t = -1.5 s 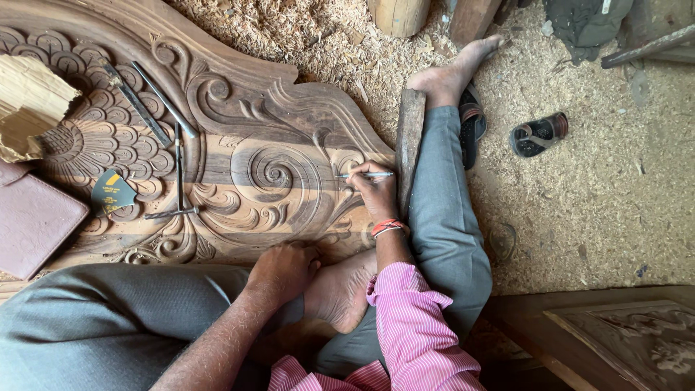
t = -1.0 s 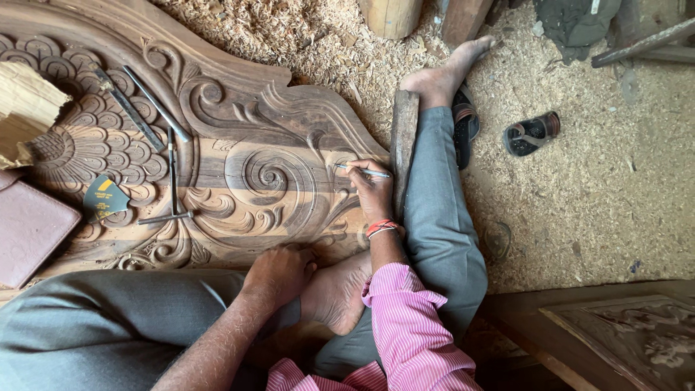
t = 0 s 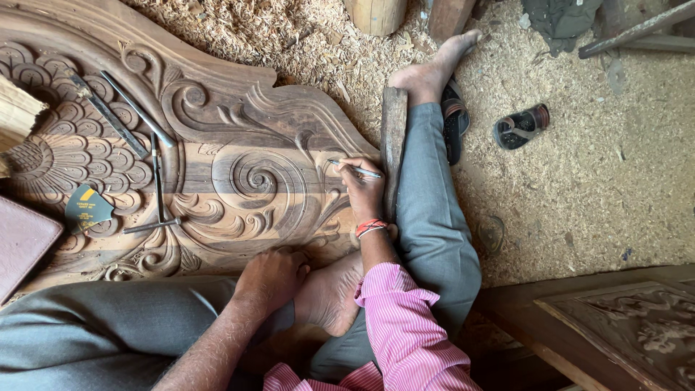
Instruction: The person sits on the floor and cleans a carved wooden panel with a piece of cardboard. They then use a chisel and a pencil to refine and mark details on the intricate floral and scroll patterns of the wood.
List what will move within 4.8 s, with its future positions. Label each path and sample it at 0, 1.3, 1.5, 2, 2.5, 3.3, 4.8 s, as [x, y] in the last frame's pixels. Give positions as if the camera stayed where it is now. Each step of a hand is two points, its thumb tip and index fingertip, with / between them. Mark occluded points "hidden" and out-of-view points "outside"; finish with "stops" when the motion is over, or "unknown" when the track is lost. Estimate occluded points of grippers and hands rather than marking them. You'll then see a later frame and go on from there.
thin silver-blue pen: [357, 168] [369, 169] [372, 169] [372, 174] [370, 172] [372, 173] hidden
left hand: [307, 269]/[302, 262] [308, 269]/[303, 261] [309, 270]/[305, 260] [309, 270]/[301, 263] [310, 270]/[301, 262] [310, 270]/[305, 261] [305, 247]/[302, 236]
right hand: [340, 165]/[342, 162] [355, 159]/[356, 159] [358, 162]/[359, 161] [353, 163]/[355, 160] [351, 163]/[354, 158] [352, 163]/[356, 159] [354, 165]/[379, 159]

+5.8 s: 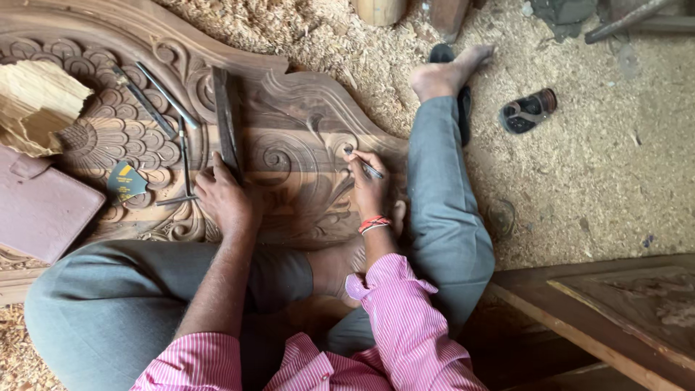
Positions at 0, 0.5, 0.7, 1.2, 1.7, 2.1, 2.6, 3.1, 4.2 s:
thin silver-blue pen: [366, 166] [363, 169] [362, 175] [364, 187] [382, 180] [369, 180] [368, 181] [366, 186] [382, 169]
long dark wooden stick: [228, 136] [229, 140] [229, 141] [230, 145] [235, 154] stops
left hand: [240, 184]/[208, 150] [250, 177]/[215, 153] [250, 175]/[215, 153] [247, 170]/[217, 152] [337, 275]/[329, 267] [356, 313]/[344, 319] [368, 293]/[356, 305] [368, 282]/[368, 282] [360, 239]/[366, 228]
right hand: [352, 155]/[350, 152] [346, 161]/[346, 157] [346, 169]/[346, 165] [348, 182]/[347, 182] [366, 174]/[364, 170] [350, 175]/[353, 171] [351, 175]/[351, 170] [346, 182]/[346, 180] [361, 162]/[366, 162]

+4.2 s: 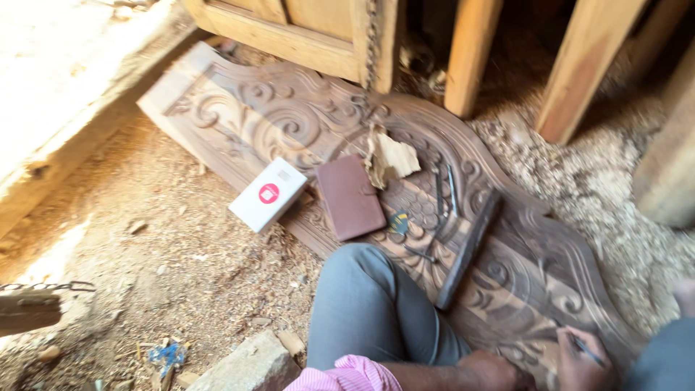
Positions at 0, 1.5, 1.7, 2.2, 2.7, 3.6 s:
thin silver-blue pen: [584, 348] [585, 350] [582, 346] [583, 346] [587, 357] [617, 366]
left hand: outside/[536, 390] outside/[527, 384] [515, 390]/[516, 382] outside/[509, 384] outside outside
right hand: [562, 325]/[567, 329] [567, 318]/[568, 320] [563, 313]/[562, 309] [564, 318]/[560, 305] [568, 331]/[572, 330] [614, 339]/[615, 333]

